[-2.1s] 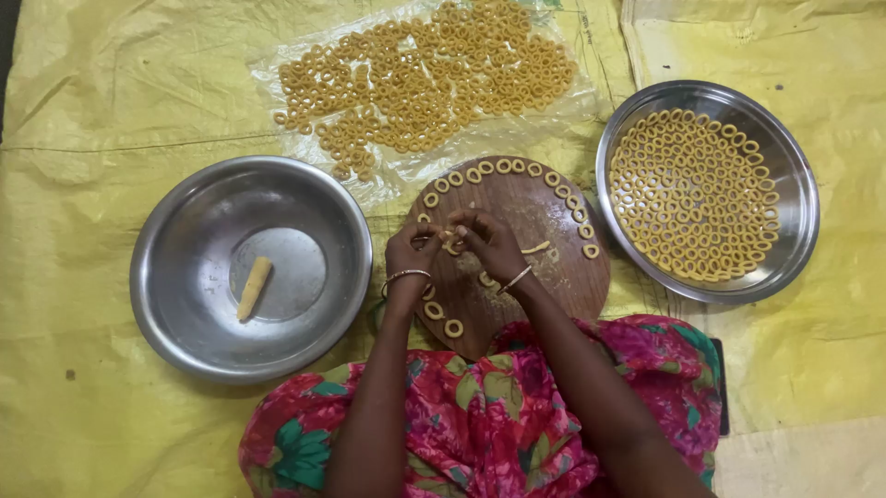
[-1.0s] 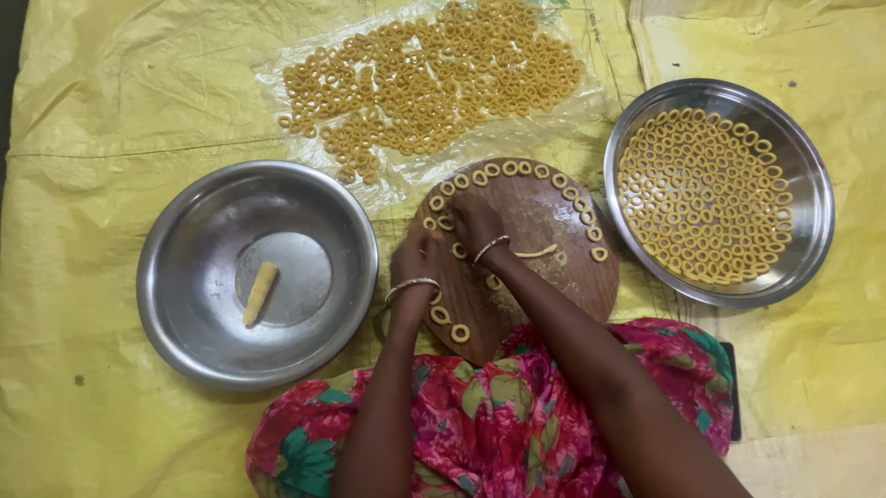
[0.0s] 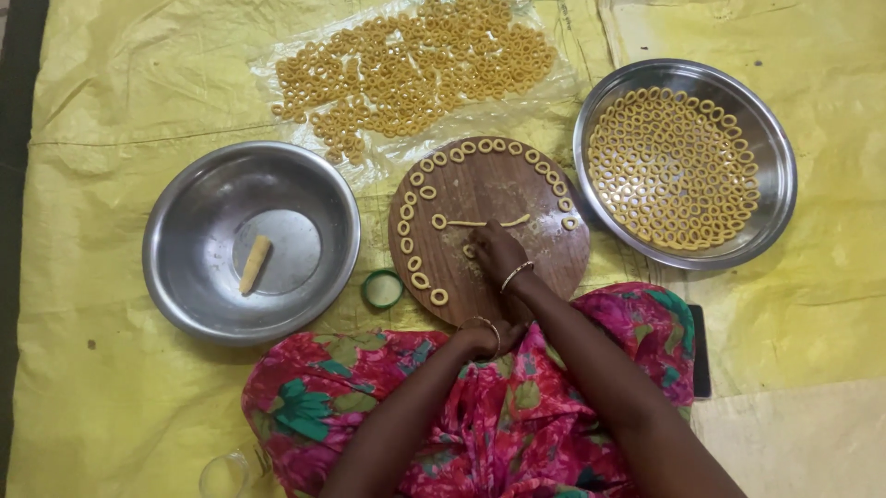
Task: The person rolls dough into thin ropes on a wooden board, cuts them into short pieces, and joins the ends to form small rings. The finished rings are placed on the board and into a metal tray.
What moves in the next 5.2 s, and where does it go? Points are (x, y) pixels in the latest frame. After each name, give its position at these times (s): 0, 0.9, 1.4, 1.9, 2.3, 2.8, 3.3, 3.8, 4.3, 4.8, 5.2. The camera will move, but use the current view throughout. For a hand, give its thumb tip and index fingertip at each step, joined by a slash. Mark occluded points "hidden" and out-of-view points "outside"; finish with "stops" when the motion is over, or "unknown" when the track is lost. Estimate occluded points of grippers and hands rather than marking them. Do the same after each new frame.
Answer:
thin dough rope: (485, 224) (485, 224) (485, 224) (485, 224) (485, 224) (485, 224) (476, 231) (462, 224) (467, 240) (467, 231) (466, 228)
small dough ring: (469, 250) (446, 191) (427, 188) stops
small dough ring: (439, 221) (439, 221) (439, 221) (439, 221) (449, 188) (439, 181) stops
left hand: (525, 329)/(514, 338) (464, 273)/(456, 268) (398, 196)/(400, 196) (397, 195)/(396, 195) (396, 195)/(397, 194) (398, 195)/(398, 196) (407, 204)/(405, 204) stops
right hand: (474, 249)/(475, 241) (447, 190)/(457, 185) (433, 190)/(440, 183) (443, 220)/(445, 218) (459, 188)/(464, 186) (451, 186)/(456, 180) (518, 231)/(511, 216) (477, 224)/(475, 215) (514, 236)/(510, 215) (485, 251)/(500, 213) (484, 245)/(499, 210)

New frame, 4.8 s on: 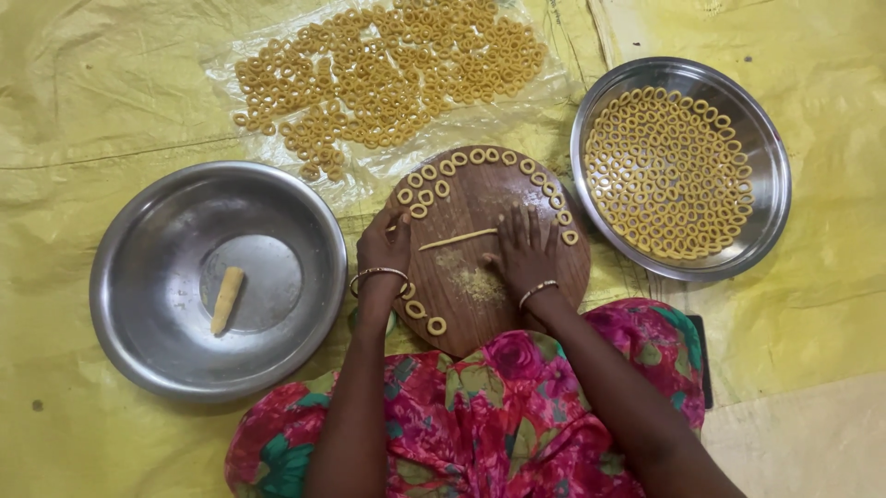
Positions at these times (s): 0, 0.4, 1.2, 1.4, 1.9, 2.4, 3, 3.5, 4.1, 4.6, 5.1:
thin dough rope: (468, 237) (467, 233) (478, 242) (474, 247) (471, 230) (467, 214) (448, 235) stops
left hand: (407, 215)/(403, 210) (409, 216)/(403, 211) (410, 216)/(405, 212) (409, 215)/(405, 211) (405, 212)/(411, 209) (430, 237)/(448, 248) (438, 233)/(442, 230) (442, 232)/(447, 233) (452, 240)/(447, 232) (444, 237)/(437, 231) (436, 229)/(434, 227)
right hand: (487, 256)/(501, 215) (486, 250)/(500, 212) (518, 246)/(522, 221) (490, 246)/(486, 236) (501, 195)/(504, 178) (467, 257)/(465, 247) (468, 242)/(465, 231) (461, 244)/(461, 240) (461, 241)/(453, 232) stops

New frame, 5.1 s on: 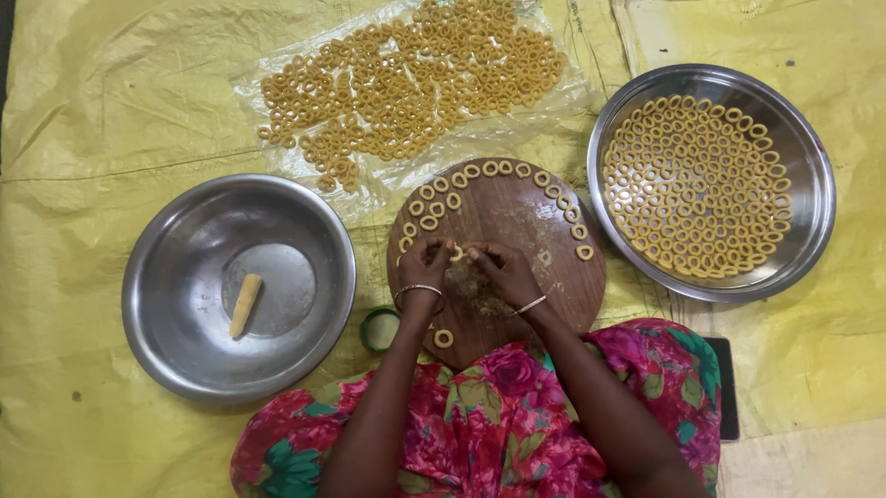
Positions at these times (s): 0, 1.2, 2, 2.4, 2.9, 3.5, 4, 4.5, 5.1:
thin dough rope: (468, 252) (469, 256) (483, 247) (485, 246) (463, 254) (465, 246) (471, 250) hidden hidden
small dough ring: (455, 253) (462, 261) (427, 246) stops
small dough ring: hidden hidden hidden hidden hidden hidden hidden (470, 251) (449, 241)
left hand: (450, 243)/(449, 242) (461, 257)/(459, 259) (427, 244)/(423, 238) (426, 244)/(424, 233) (448, 241)/(453, 239) (455, 238)/(454, 232) (465, 242)/(463, 238) (470, 250)/(463, 241) (444, 235)/(444, 231)
right hand: (474, 255)/(468, 251) (473, 255)/(470, 251) (484, 249)/(480, 240) (488, 247)/(483, 240) (475, 263)/(474, 249) (479, 250)/(482, 241) (480, 247)/(478, 239) (476, 255)/(476, 244) (500, 240)/(500, 233)

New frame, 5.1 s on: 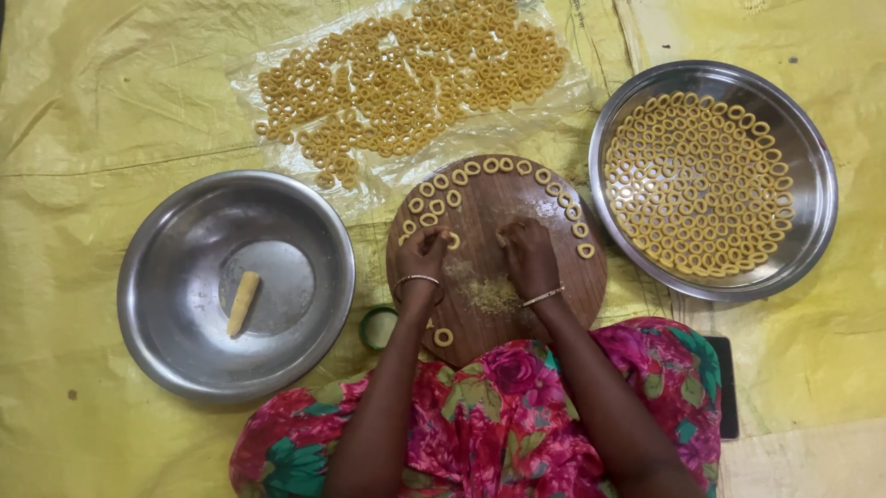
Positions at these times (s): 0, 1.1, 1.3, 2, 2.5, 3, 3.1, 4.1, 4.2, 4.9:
thick dough log: (242, 303) (242, 303) (242, 303) (242, 303) (242, 303) (253, 299) (256, 297) (501, 277) (498, 280) (487, 271)
small dough ring: (451, 241) (472, 253) (481, 234) (474, 196) stops
left hand: (446, 234)/(446, 230) (468, 249)/(462, 238) (465, 248)/(449, 233) (438, 233)/(437, 230) (416, 222)/(412, 215) (276, 294)/(240, 284) (277, 292)/(244, 285) (501, 283)/(493, 273) (504, 285)/(491, 275) (459, 261)/(453, 252)
right hand: (502, 239)/(502, 232) (478, 254)/(476, 245) (488, 233)/(488, 225) (487, 198)/(490, 190) (509, 257)/(505, 244) (554, 255)/(549, 246) (553, 258)/(548, 248) (508, 280)/(502, 265) (507, 285)/(500, 268) (517, 271)/(508, 259)

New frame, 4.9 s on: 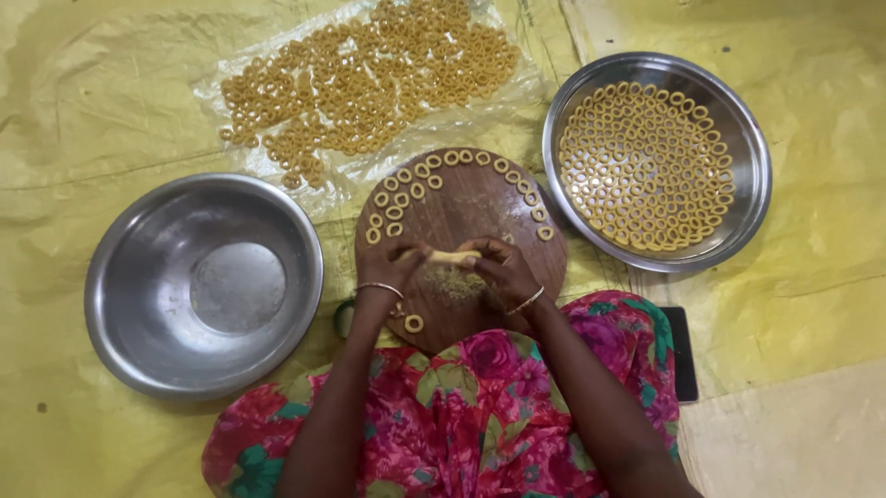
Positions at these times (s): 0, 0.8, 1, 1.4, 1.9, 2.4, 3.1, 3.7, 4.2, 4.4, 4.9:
thick dough log: (446, 257) (285, 288) (244, 295) stops
short dough piece: hidden (488, 243) hidden hidden hidden hidden hidden (467, 230) (472, 232) (473, 236) (475, 247)
left hand: (419, 250)/(413, 242) (277, 262)/(252, 269) (370, 270)/(350, 262) (404, 280)/(383, 266) (418, 287)/(403, 278) (417, 284)/(401, 279) (419, 283)/(403, 279) (417, 278)/(406, 276) (415, 268)/(408, 267) stops
right hand: (476, 257)/(467, 246) (493, 248)/(485, 235) (471, 256)/(465, 242) (466, 272)/(468, 238) (442, 251)/(457, 201) (442, 198)/(458, 156) (443, 209)/(460, 168) (470, 233)/(469, 223) (457, 238)/(476, 196) (442, 206)/(466, 165) (449, 274)/(457, 225)

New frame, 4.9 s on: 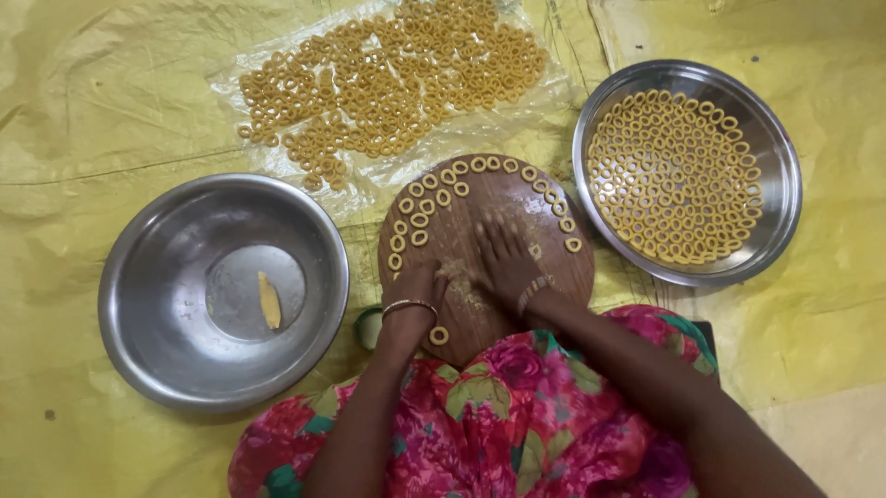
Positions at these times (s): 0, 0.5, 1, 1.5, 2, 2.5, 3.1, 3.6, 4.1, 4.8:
short dough piece: (499, 252) (502, 264) (486, 242) (490, 241) (500, 250) (494, 221) (492, 223) (489, 231) (484, 237) (491, 259)
left hand: (447, 277)/(439, 273) (448, 278)/(437, 277) (444, 277)/(433, 274) (445, 272)/(435, 271) (443, 274)/(433, 266) (442, 272)/(430, 264) (444, 273)/(431, 266) (447, 272)/(435, 269) (442, 269)/(433, 264) (430, 259)/(424, 252)
right hand: (472, 278)/(481, 229) (475, 317)/(473, 269) (458, 264)/(469, 220) (486, 280)/(498, 234) (510, 290)/(512, 241) (472, 239)/(492, 189) (459, 240)/(477, 194) (459, 257)/(462, 216) (449, 267)/(448, 231) (447, 304)/(445, 264)

